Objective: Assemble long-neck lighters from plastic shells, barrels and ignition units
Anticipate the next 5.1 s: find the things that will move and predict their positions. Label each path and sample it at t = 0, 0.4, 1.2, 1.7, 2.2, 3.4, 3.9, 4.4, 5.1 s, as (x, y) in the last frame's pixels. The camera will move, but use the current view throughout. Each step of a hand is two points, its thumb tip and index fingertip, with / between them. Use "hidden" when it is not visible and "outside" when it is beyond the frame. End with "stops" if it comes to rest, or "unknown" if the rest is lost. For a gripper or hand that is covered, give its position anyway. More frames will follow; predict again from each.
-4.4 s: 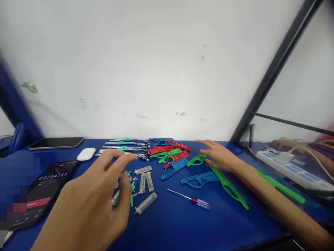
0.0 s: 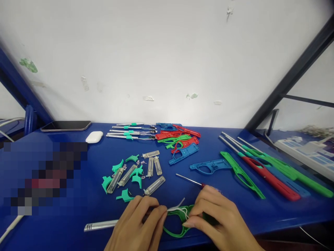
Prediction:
clear fuel tank: (155, 185) (155, 185) (155, 185) (153, 191) (164, 176) (170, 162) (173, 163) (172, 168) (173, 168)
small metal valve lever: hidden hidden hidden hidden hidden (154, 161) (161, 160) (164, 170) (166, 170)
left hand: (157, 214)/(166, 209) (156, 215)/(166, 210) (158, 212)/(167, 203) (125, 201)/(133, 191) (138, 173)/(143, 180) (153, 163)/(154, 169) (163, 159)/(159, 163) (167, 164)/(145, 172) (167, 164)/(146, 177)
right hand: (184, 217)/(192, 227) (179, 219)/(192, 226) (195, 195)/(194, 202) (159, 191)/(155, 187) (165, 177)/(163, 175) (169, 166)/(164, 161) (170, 167)/(167, 164) (175, 166)/(168, 171) (177, 162)/(169, 170)

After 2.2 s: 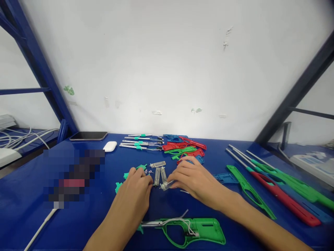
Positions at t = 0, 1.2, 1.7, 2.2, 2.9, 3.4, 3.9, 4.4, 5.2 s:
green lighter shell half: (192, 230) (192, 230) (192, 230) (192, 230) (192, 230) (200, 228) (195, 232) stops
clear fuel tank: (170, 184) (176, 171) (178, 173) (177, 177) (178, 177) (212, 201) (197, 210) stops
small metal valve lever: hidden (161, 170) (167, 169) (169, 178) (171, 178) (197, 196) (185, 206) stops
left hand: (147, 180)/(151, 187) (161, 172)/(161, 178) (169, 168)/(165, 172) (172, 173)/(154, 178) (172, 173)/(154, 183) (177, 218)/(182, 212) (168, 218)/(180, 219) (167, 223)/(182, 218) (163, 225)/(182, 214)
right hand: (171, 185)/(169, 184) (175, 175)/(171, 171) (175, 176)/(173, 173) (180, 175)/(174, 180) (182, 172)/(174, 179) (211, 206)/(203, 198) (199, 214)/(189, 206) stops

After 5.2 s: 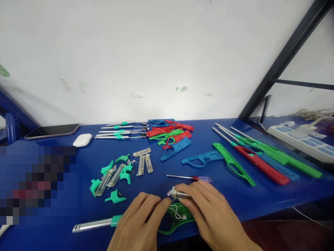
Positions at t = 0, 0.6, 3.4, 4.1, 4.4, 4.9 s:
clear fuel tank: (182, 195) (182, 194) (191, 194) (190, 198) (189, 198) (188, 202)
small metal valve lever: (170, 193) (170, 193) (178, 196) (178, 201) (177, 202) hidden
right hand: (185, 197)/(175, 192) (185, 198)/(176, 192) (193, 196)/(184, 194) (192, 197)/(183, 200) (191, 198)/(182, 200) (191, 202)/(180, 203)

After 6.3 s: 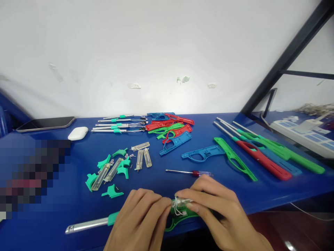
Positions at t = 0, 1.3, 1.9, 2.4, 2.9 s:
clear fuel tank: (185, 202) (189, 200) (191, 198) (191, 201) (190, 203)
left hand: (162, 205)/(173, 206) (157, 206)/(170, 202) (147, 210)/(167, 206) (159, 216)/(168, 206) (153, 216)/(169, 211)
right hand: (191, 202)/(176, 199) (194, 196)/(183, 200) (193, 193)/(186, 202) (190, 196)/(184, 201) (189, 199)/(183, 202)

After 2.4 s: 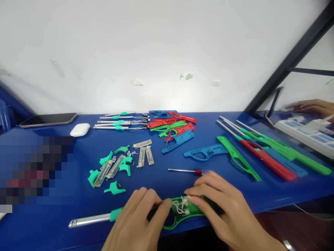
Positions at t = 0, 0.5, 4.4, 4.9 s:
green lighter shell half: (185, 212) (184, 212) (176, 207) (176, 207)
clear fuel tank: (193, 199) (193, 201) (185, 182) (185, 182)
right hand: (192, 195)/(186, 199) (192, 198)/(186, 200) (181, 207)/(182, 211) (181, 207)/(178, 207)

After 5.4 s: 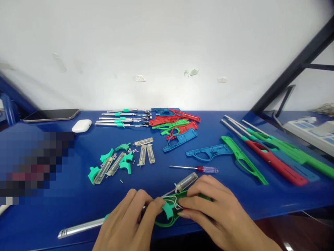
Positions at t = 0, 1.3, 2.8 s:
right hand: (183, 210)/(178, 209) (185, 202)/(184, 207) (183, 206)/(189, 216)

